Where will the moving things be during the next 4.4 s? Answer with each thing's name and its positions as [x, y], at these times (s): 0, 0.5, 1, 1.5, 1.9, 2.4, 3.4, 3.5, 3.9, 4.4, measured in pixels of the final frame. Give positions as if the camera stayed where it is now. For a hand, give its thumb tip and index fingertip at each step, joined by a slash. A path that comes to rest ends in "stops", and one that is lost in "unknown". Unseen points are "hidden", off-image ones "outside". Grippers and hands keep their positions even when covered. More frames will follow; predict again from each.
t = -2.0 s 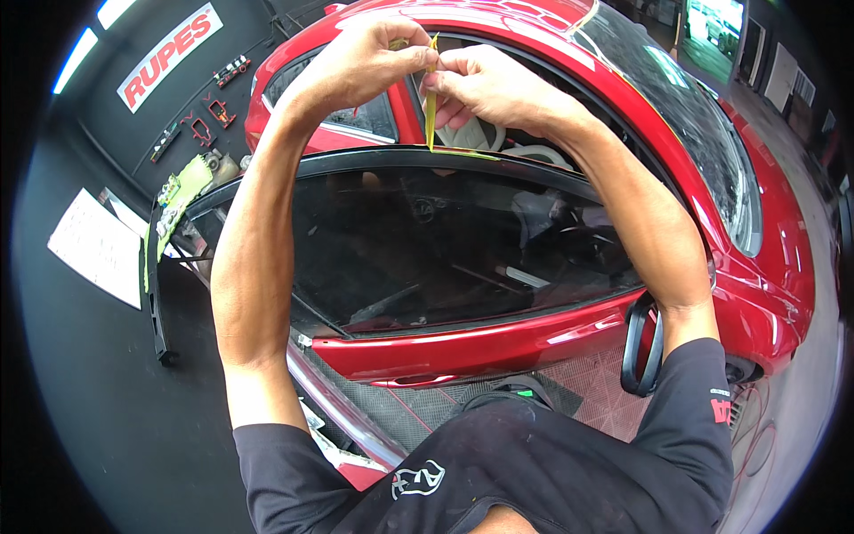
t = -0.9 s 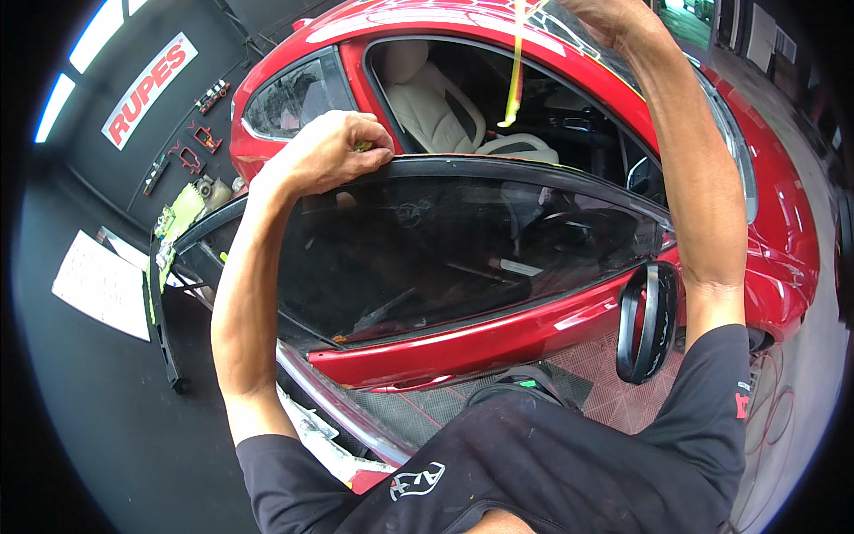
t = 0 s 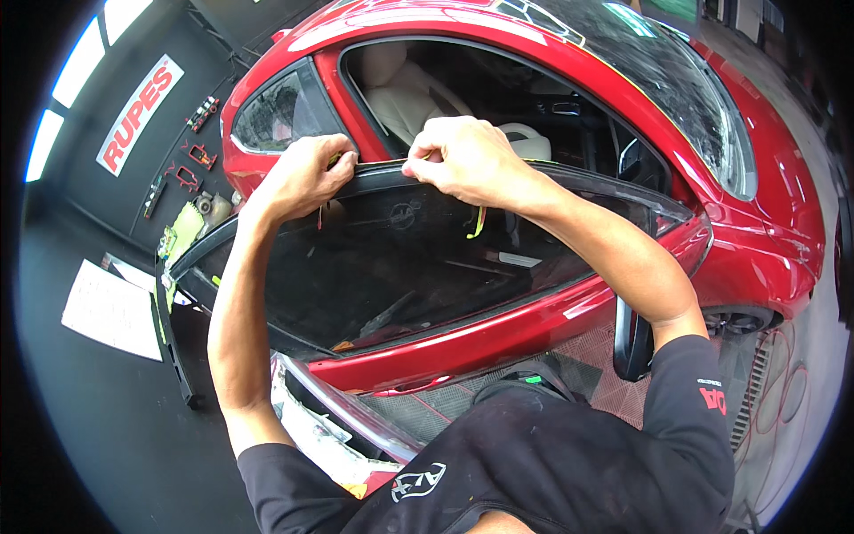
long yellow masking tape strip: [480, 218] [473, 218] [459, 211] [430, 223] [417, 220] [426, 216] [456, 210] [463, 210] [483, 199] [494, 210]
left hand: [352, 156]/[343, 161] [359, 145]/[344, 153] [337, 140]/[337, 142] [351, 167]/[347, 165] [348, 162]/[342, 158] [274, 163]/[273, 174] [341, 171]/[343, 158] [351, 173]/[352, 160] [372, 171]/[369, 162] [372, 176]/[371, 163]
right hand: [412, 169]/[423, 162] [409, 151]/[428, 157] [381, 169]/[393, 149] [371, 156]/[382, 156] [375, 148]/[385, 154] [379, 129]/[394, 147] [386, 135]/[389, 140] [398, 136]/[399, 142] [445, 106]/[454, 114] [456, 131]/[461, 135]

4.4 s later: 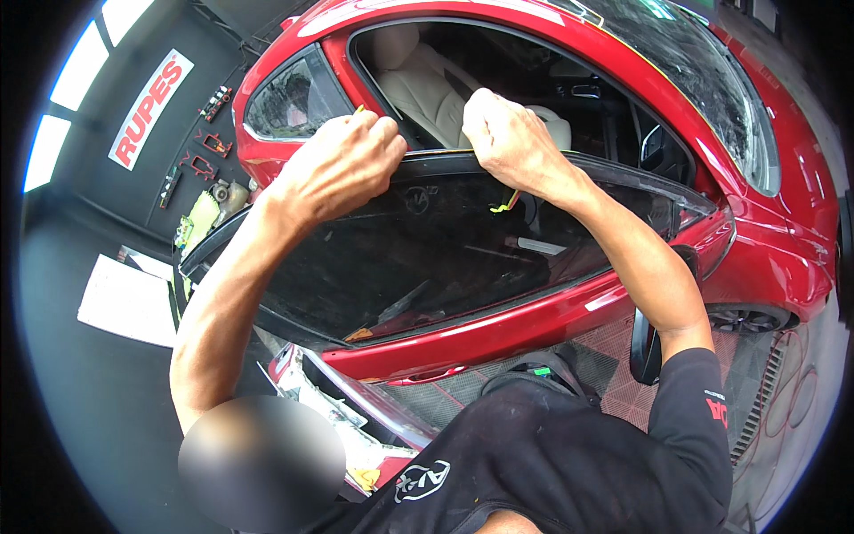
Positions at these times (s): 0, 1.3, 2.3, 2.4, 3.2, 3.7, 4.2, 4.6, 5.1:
long yellow masking tape strip: [512, 200] [376, 255] [348, 399] [376, 427] [539, 406] outside outside outside outside
left hand: [381, 165]/[380, 152] [317, 144]/[332, 131] [385, 519]/[341, 424] [417, 516]/[356, 402] outside outside outside outside outside
right hand: [470, 116]/[477, 120] [352, 156]/[339, 137] [348, 264]/[364, 299] [356, 404]/[360, 363] [525, 359]/[519, 379] outside outside outside outside

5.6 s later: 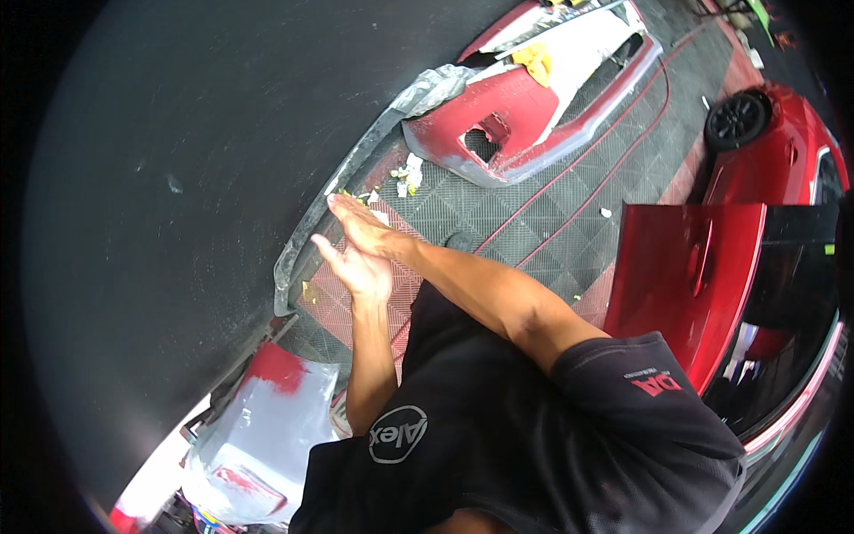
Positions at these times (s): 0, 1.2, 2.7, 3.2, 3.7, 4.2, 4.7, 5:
long yellow masking tape strip: hidden [349, 169] hidden hidden hidden [704, 472] stops
left hand: [310, 238]/[346, 201] [336, 175]/[326, 159] [695, 428]/[710, 425] [729, 429]/[736, 436] [770, 419]/[773, 418] [753, 427]/[756, 428] stops
right hand: [330, 197]/[332, 200] [372, 106]/[371, 117] [703, 486]/[709, 473] [740, 451]/[744, 448] [744, 436]/[745, 430] stops

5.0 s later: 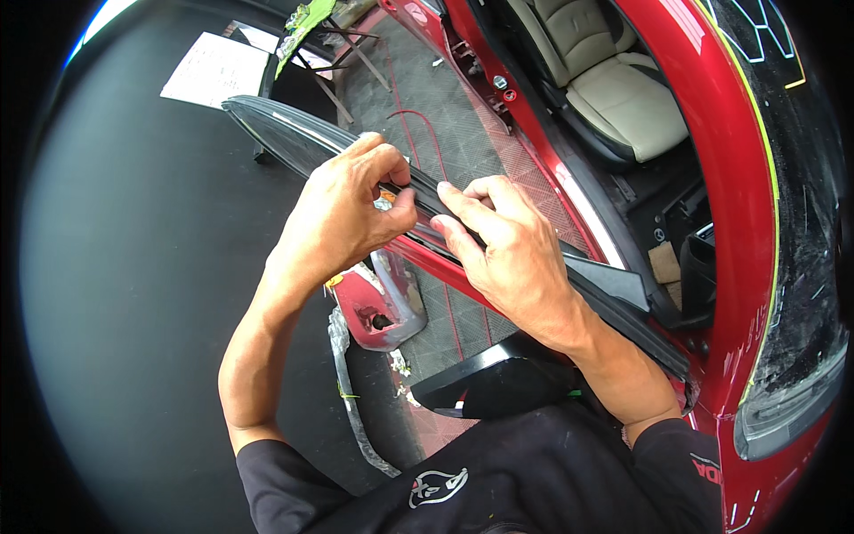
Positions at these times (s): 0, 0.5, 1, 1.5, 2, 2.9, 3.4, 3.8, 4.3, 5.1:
thin yellow masking tape strip: hidden hidden hidden hidden hidden hidden [385, 181] [365, 165] [365, 161] [310, 129]
left hand: [402, 197]/[394, 184] [400, 196]/[391, 185] [400, 193]/[394, 183] [398, 190]/[394, 180] [394, 189]/[396, 182] [390, 196]/[393, 184] [373, 189]/[372, 178] [346, 157]/[348, 162] [371, 175]/[371, 153] [277, 108]/[294, 117]

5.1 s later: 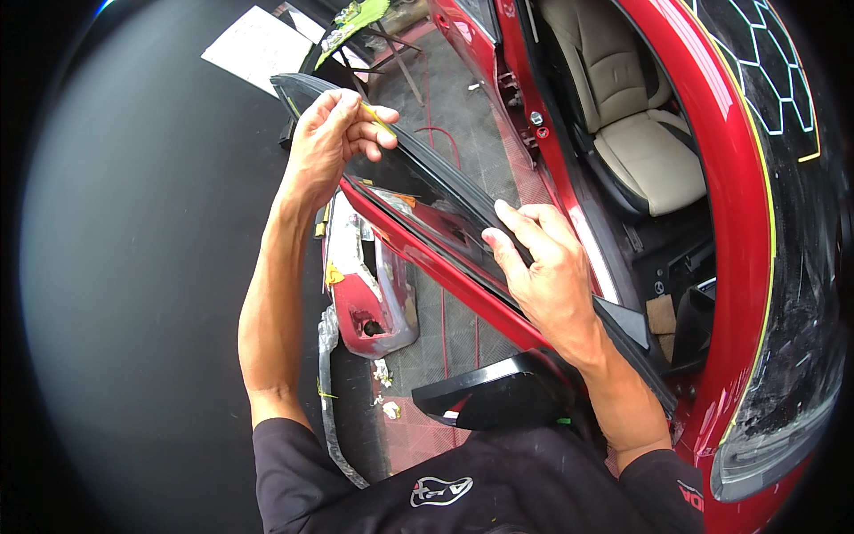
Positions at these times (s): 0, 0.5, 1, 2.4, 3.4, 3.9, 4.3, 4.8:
thin yellow masking tape strip: [378, 120] [345, 100] [302, 94] hidden [343, 98] [318, 88] [262, 94] hidden
left hand: [353, 91]/[365, 105] [301, 56]/[311, 66] [280, 79]/[288, 69] [369, 128]/[369, 122] [319, 85]/[323, 88] [289, 75]/[293, 81] [234, 89]/[238, 102] [380, 329]/[393, 320]
right hand: [494, 239]/[504, 208] [496, 238]/[507, 205] [499, 238]/[508, 206] [495, 236]/[505, 205] [498, 236]/[508, 205] [499, 236]/[510, 203] [490, 236]/[502, 206] [393, 406]/[378, 364]

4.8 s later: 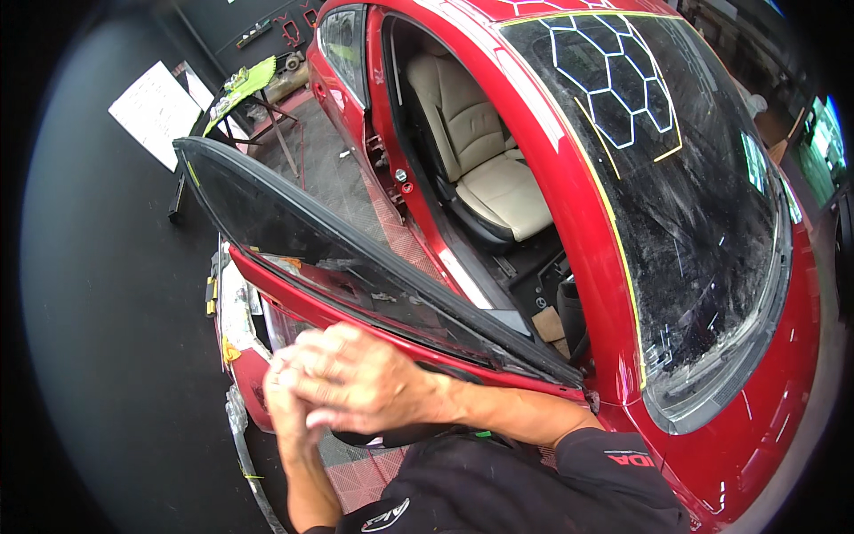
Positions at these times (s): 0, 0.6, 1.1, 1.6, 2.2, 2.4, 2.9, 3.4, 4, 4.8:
thin yellow masking tape strip: hidden hidden [218, 446] [243, 469] [269, 489] [269, 473] hidden hidden hidden hidden
long chrome trim strip: hidden [215, 294] [215, 294] [215, 294] [215, 294] [215, 294] [215, 294] [215, 294] [221, 276] [215, 272]
left hand: [289, 359]/[299, 351] [262, 468]/[268, 451] [234, 522]/[230, 476] [217, 499]/[195, 450] [237, 523]/[246, 488] [238, 509]/[251, 478] [249, 399]/[244, 384] [206, 326]/[209, 311] [232, 334]/[226, 337] [218, 332]/[216, 335]
right hand: [316, 417]/[295, 375] [284, 478]/[266, 466] [215, 431]/[220, 443] [213, 490]/[208, 461] [261, 498]/[264, 492] [267, 480]/[272, 476] [248, 356]/[258, 364] [212, 324]/[217, 331] [340, 360]/[350, 358] [334, 461]/[338, 471]

